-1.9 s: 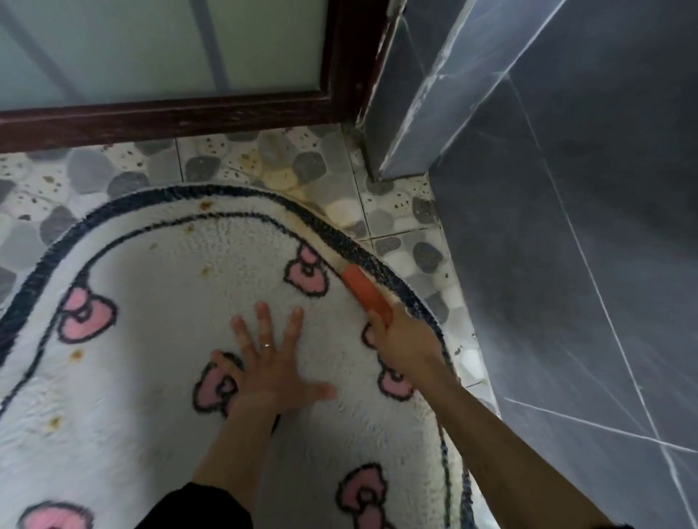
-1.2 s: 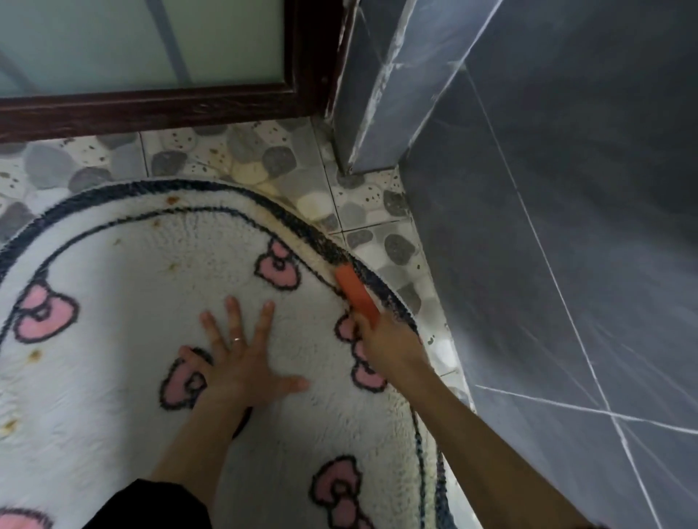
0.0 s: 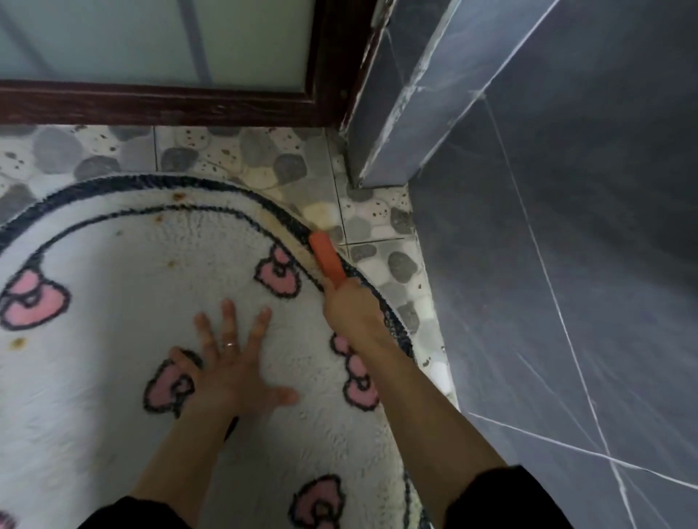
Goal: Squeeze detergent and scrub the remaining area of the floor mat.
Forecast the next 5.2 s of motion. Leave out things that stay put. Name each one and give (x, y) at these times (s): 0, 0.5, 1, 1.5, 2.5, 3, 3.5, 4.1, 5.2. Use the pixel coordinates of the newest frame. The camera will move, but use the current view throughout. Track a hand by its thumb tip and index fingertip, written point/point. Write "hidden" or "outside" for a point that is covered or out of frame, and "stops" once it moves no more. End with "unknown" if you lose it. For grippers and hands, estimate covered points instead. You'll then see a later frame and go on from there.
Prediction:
orange scrub brush: (334, 269) (318, 251) (299, 225) (279, 227) (333, 297) (341, 278) (238, 283) (107, 201) (160, 191)
left hand: (307, 393)/(260, 307) (303, 396)/(260, 307) (299, 396)/(259, 307) (296, 394)/(259, 306) (300, 394)/(259, 305) (298, 399)/(261, 308) (166, 311)/(105, 251) (147, 314)/(64, 258) (177, 306)/(73, 258)
right hand: (329, 282)/(350, 293) (313, 264)/(336, 272) (293, 235)/(315, 244) (273, 239)/(297, 246) (326, 304)/(346, 310) (331, 284)/(358, 294) (218, 287)/(242, 254) (125, 217)/(86, 166) (171, 209)/(148, 160)

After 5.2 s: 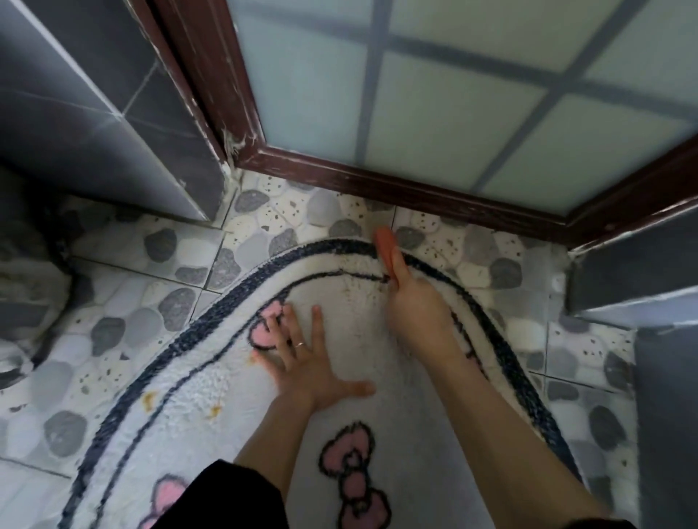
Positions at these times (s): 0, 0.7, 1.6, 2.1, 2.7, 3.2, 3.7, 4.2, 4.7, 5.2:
orange scrub brush: (393, 269) (422, 338) (410, 342) (402, 326) (342, 280) (351, 298) (382, 283) (411, 294) (409, 299) (454, 329)
right hand: (394, 286)/(396, 242) (438, 361)/(430, 309) (411, 359)/(417, 311) (410, 342)/(404, 295) (352, 302)/(336, 258) (370, 310)/(348, 269) (388, 296)/(380, 257) (422, 311)/(409, 271) (412, 305)/(411, 267) (450, 331)/(470, 347)

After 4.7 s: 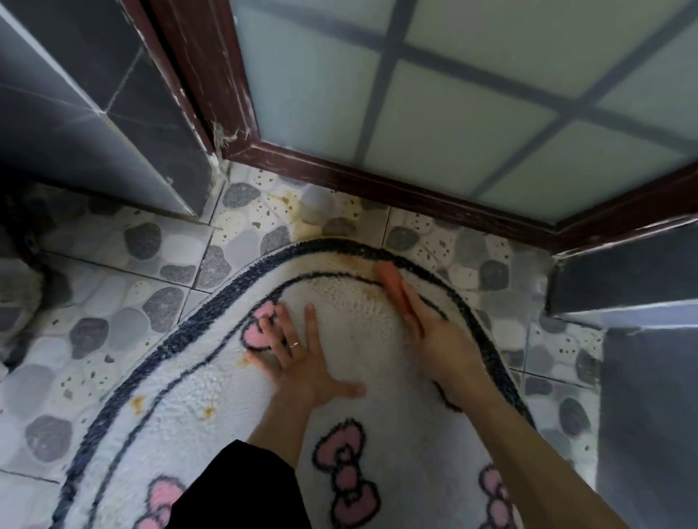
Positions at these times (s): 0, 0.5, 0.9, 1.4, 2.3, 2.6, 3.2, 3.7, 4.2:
orange scrub brush: (406, 307) (446, 333) (395, 315) (419, 316) (411, 318) (307, 290) (392, 314) (431, 324) (412, 315)
left hand: (371, 389)/(301, 305) (365, 387)/(310, 308) (279, 369)/(249, 295) (291, 383)/(247, 295) stops
right hand: (408, 313)/(408, 275) (443, 337)/(459, 350) (390, 324)/(397, 330) (412, 318)/(418, 335) (404, 321)/(410, 341) (297, 291)/(303, 307) (380, 314)/(387, 330) (422, 322)/(430, 340) (407, 314)/(414, 335)

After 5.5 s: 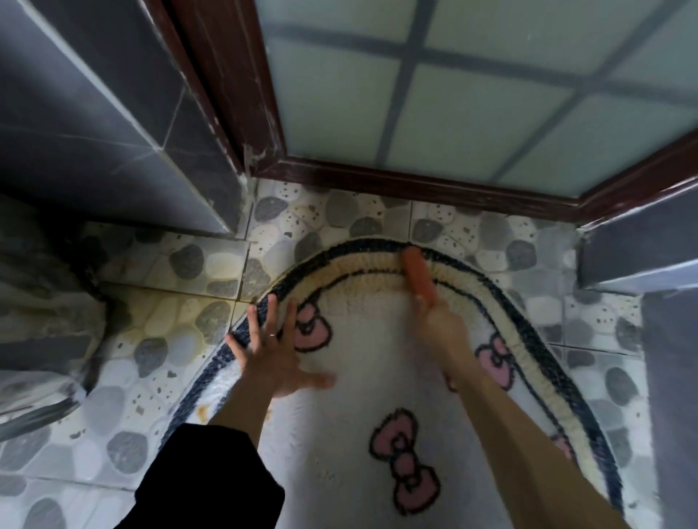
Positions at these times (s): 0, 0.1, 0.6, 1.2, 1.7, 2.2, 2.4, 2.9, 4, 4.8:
orange scrub brush: (425, 292) (491, 302) (450, 308) (383, 296) (372, 300) (353, 303) (446, 306) (472, 303) (331, 308) (377, 301)
left hand: (342, 378)/(288, 298) (342, 377)/(289, 296) (340, 378)/(290, 297) (342, 378)/(290, 297) (341, 380)/(290, 299) (343, 376)/(288, 297) (343, 377)/(289, 295) (340, 379)/(289, 298) (339, 380)/(289, 299) (290, 389)/(228, 337)
right hand: (420, 294)/(426, 306) (482, 291)/(490, 312) (448, 308)/(454, 331) (372, 293)/(375, 303) (365, 298)/(367, 323) (349, 305)/(358, 317) (442, 307)/(455, 326) (463, 298)/(466, 325) (325, 311)/(335, 322) (363, 299)/(369, 316)

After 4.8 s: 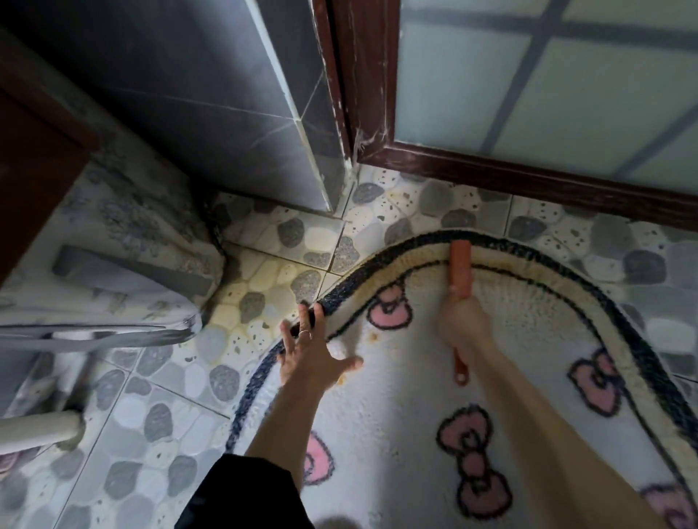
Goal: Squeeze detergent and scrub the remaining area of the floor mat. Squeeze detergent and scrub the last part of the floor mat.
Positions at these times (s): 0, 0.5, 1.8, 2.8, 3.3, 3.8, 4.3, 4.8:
orange scrub brush: (461, 292) (447, 290) outside hidden hidden hidden outside outside
left hand: (364, 360)/(315, 303) (363, 360)/(316, 301) (560, 456)/(518, 408) unknown
right hand: (448, 286)/(450, 308) (437, 287)/(439, 305) outside unknown

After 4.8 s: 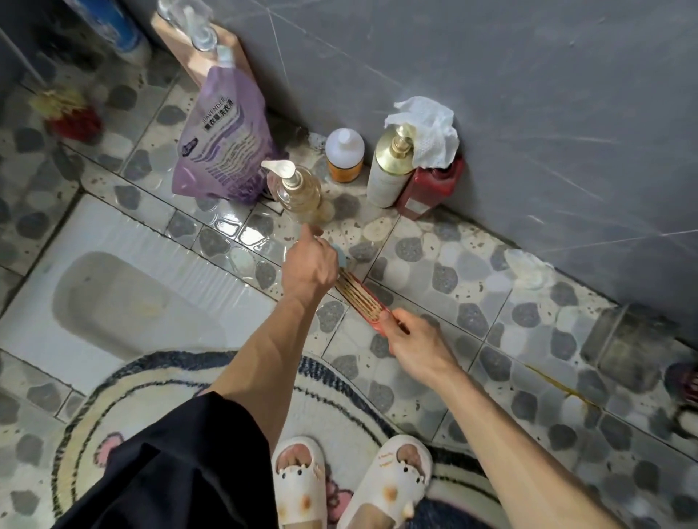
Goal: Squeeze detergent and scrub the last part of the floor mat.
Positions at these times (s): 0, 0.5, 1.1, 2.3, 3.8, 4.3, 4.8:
orange scrub brush: (374, 313) (372, 312) (376, 317) hidden outside outside outside

